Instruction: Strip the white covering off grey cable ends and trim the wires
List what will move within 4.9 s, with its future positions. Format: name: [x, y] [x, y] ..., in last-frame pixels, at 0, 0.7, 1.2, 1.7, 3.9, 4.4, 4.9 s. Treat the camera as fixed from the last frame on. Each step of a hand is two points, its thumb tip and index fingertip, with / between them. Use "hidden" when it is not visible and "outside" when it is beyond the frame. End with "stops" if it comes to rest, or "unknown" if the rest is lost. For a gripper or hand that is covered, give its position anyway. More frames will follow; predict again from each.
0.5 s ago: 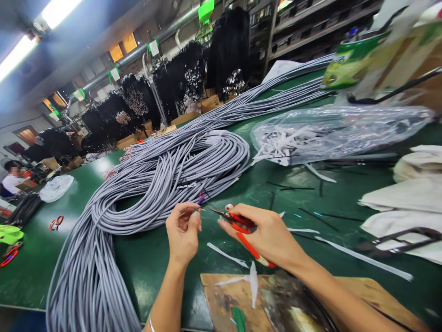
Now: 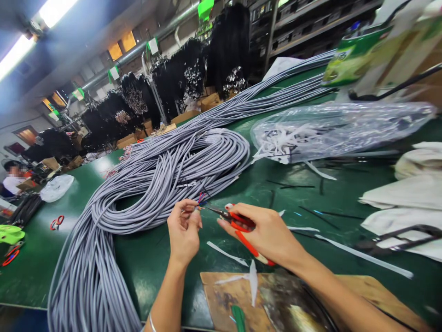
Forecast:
red-handled scissors: [241, 229] [240, 229] [241, 235] [236, 230] [286, 214] stops
grey cable: [198, 208] [204, 211] [208, 215] [203, 212] hidden hidden hidden
left hand: [200, 207]/[198, 206] [198, 220]/[213, 226] [207, 220]/[218, 231] [209, 213]/[204, 212] unknown
right hand: [218, 215]/[232, 228] [220, 217]/[232, 227] [225, 222]/[235, 234] [216, 219]/[231, 230] [178, 233]/[174, 223] [184, 238]/[182, 229] [195, 214]/[193, 215]

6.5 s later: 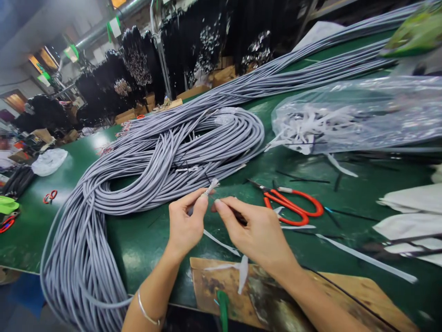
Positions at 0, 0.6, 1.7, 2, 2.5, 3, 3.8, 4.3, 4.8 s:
grey cable: [208, 192] [218, 198] [207, 195] [215, 199] [204, 190] [214, 196] [215, 200] [225, 208] [219, 209]
thin dark pick tool: [237, 214] [242, 215] [232, 207] [242, 215] [239, 201] [238, 207] [250, 209] [249, 209] [258, 211]
left hand: [206, 195]/[216, 189] [215, 202]/[224, 195] [208, 199]/[211, 194] [210, 205]/[216, 200] [206, 194]/[204, 192] [209, 201]/[218, 197] [212, 204]/[217, 200] [230, 207]/[227, 221] [223, 206]/[218, 218]
right hand: [217, 202]/[214, 218] [221, 202]/[214, 213] [222, 199]/[220, 206] [225, 202]/[220, 214] [226, 192]/[225, 196] [222, 197]/[218, 203] [223, 197]/[217, 197] [240, 189]/[230, 184] [214, 204]/[226, 211]

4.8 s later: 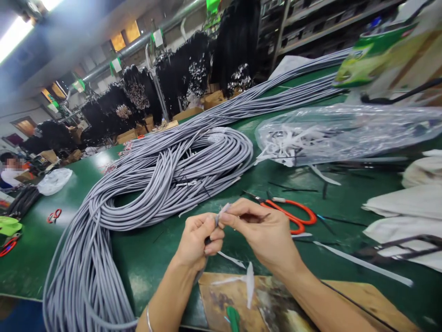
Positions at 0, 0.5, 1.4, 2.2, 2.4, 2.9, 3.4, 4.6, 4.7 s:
grey cable: [218, 219] [225, 221] [229, 220] [224, 224] [215, 218] [219, 214] [207, 206] [219, 218] [226, 226]
thin dark pick tool: [251, 219] [254, 218] [259, 217] [246, 224] [243, 227] hidden hidden [247, 212] [249, 213]
left hand: [220, 214]/[219, 228] [229, 220]/[232, 230] [226, 230]/[222, 219] [224, 224]/[232, 224] [211, 218]/[224, 217] [215, 216]/[225, 215] [205, 209]/[212, 204] [218, 223]/[223, 216] [223, 231]/[235, 228]
right hand: [213, 214]/[225, 221] [231, 200]/[228, 207] [230, 200]/[241, 223] [223, 204]/[241, 228] [215, 217]/[236, 238] [220, 203]/[231, 222] [212, 215]/[216, 237] [226, 205]/[229, 213] [223, 207]/[237, 222]

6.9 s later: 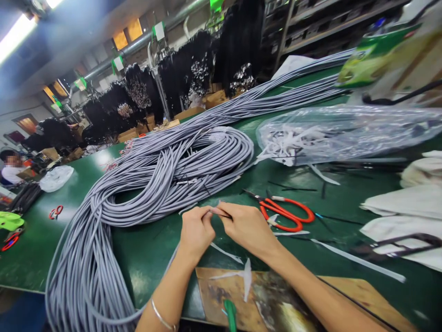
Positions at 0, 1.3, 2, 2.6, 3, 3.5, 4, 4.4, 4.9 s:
red-handled scissors: [283, 213] [270, 212] [215, 215] [218, 217] [218, 223] [218, 221] [240, 205] [233, 210] [239, 207]
grey cable: [211, 210] [195, 199] [186, 199] [193, 202] [198, 200] [198, 201] [203, 201] [208, 203] [207, 204]
left hand: [207, 213]/[220, 213] [192, 201]/[199, 199] [188, 196]/[193, 206] [199, 197]/[202, 213] [200, 197]/[205, 207] [201, 202]/[203, 219] [206, 203]/[211, 209] [214, 204]/[208, 196] [209, 204]/[205, 204]
right hand: [217, 210]/[220, 221] [273, 204]/[274, 211] [216, 208]/[213, 200] [219, 208]/[211, 205] [204, 210]/[220, 227] [213, 209]/[215, 211] [214, 196]/[228, 209] [209, 202]/[223, 204] [208, 203]/[222, 205]

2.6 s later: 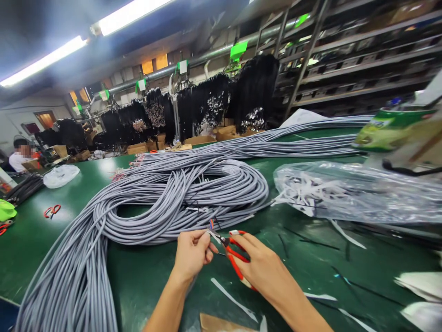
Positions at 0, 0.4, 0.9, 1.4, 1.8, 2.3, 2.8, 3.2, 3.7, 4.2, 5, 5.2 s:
red-handled scissors: [238, 256] [240, 264] [237, 261] [269, 250] [262, 254] [269, 251] [247, 261] [242, 266] [305, 248] [304, 255] [303, 262] [303, 262]
grey cable: [209, 231] [215, 231] [214, 232] [220, 233] [226, 237] [225, 238] [208, 228] [213, 233] [209, 229] outside hidden hidden
left hand: [218, 228]/[216, 246] [218, 229]/[220, 240] [217, 233]/[218, 254] [224, 236]/[227, 244] [233, 240]/[224, 229] [231, 240]/[222, 237] [213, 235]/[209, 241] [218, 239]/[210, 242] [215, 230]/[210, 234] outside [146, 207]/[149, 208] [122, 194]/[127, 200]
right hand: [233, 244]/[223, 238] [219, 243]/[234, 267] [227, 243]/[229, 247] [235, 231]/[247, 249] [230, 237]/[242, 242] [229, 237]/[242, 243] [222, 242]/[228, 252] [225, 251]/[226, 256] [277, 221]/[293, 254] unknown

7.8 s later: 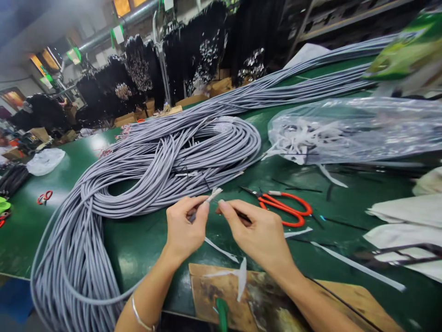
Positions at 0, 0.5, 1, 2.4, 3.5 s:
thin dark pick tool: [242, 216] [242, 216] [239, 216] [229, 217] [241, 211]
left hand: [206, 203]/[213, 199] [217, 201]/[226, 206] [218, 201]/[223, 203] [208, 207]/[213, 203] [203, 203]/[209, 202]
right hand: [220, 203]/[219, 219] [220, 203]/[221, 223] [223, 203]/[219, 213] [217, 205]/[218, 214] [221, 200]/[220, 204]

